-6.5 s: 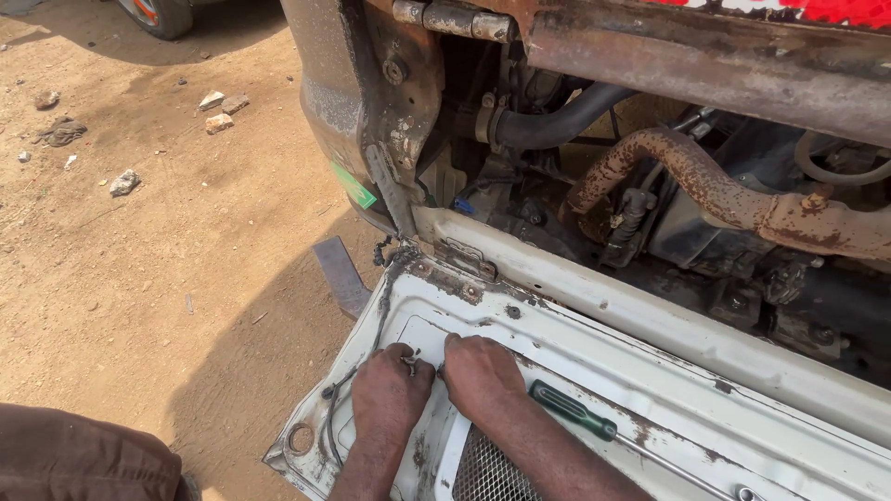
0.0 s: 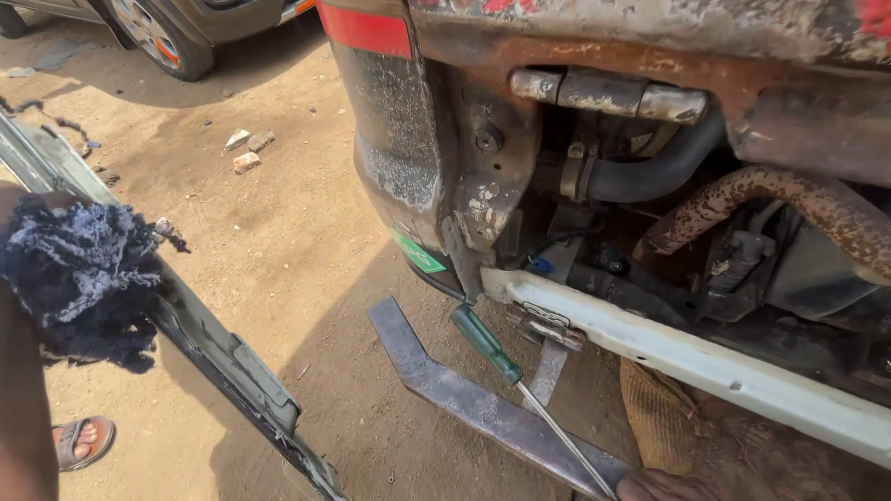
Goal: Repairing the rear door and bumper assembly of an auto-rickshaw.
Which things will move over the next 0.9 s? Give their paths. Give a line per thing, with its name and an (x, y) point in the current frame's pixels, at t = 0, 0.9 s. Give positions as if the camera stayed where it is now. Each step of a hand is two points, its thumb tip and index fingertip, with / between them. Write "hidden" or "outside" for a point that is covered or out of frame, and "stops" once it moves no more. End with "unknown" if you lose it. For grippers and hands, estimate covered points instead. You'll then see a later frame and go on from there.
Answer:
white metal door panel with mesh vent: (181, 320) (361, 317)
blue and white rag: (86, 278) (346, 319)
left hand: (126, 275)/(109, 265) (346, 290)/(347, 274)

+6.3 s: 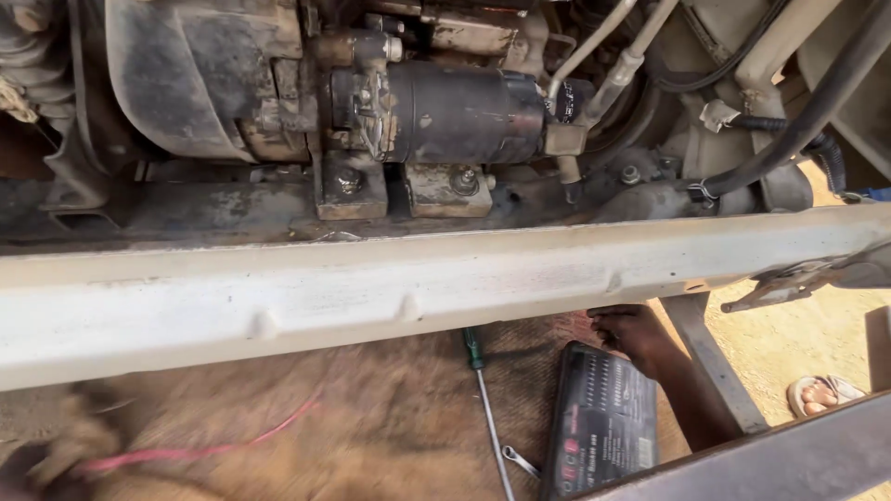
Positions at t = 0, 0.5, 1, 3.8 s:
black socket set case: (603, 424) (603, 424) (553, 428) (462, 372)
right hand: (600, 320)/(592, 318) (589, 331)/(589, 325) (542, 422)/(585, 363) (463, 326)/(462, 322)

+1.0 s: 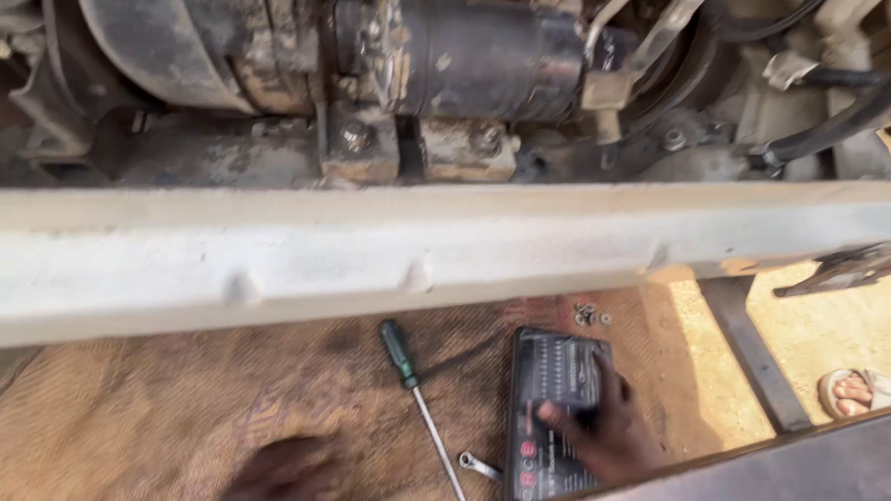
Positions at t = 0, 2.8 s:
black socket set case: (557, 413) (465, 347)
right hand: (546, 403)/(597, 345) (472, 298)/(471, 294)

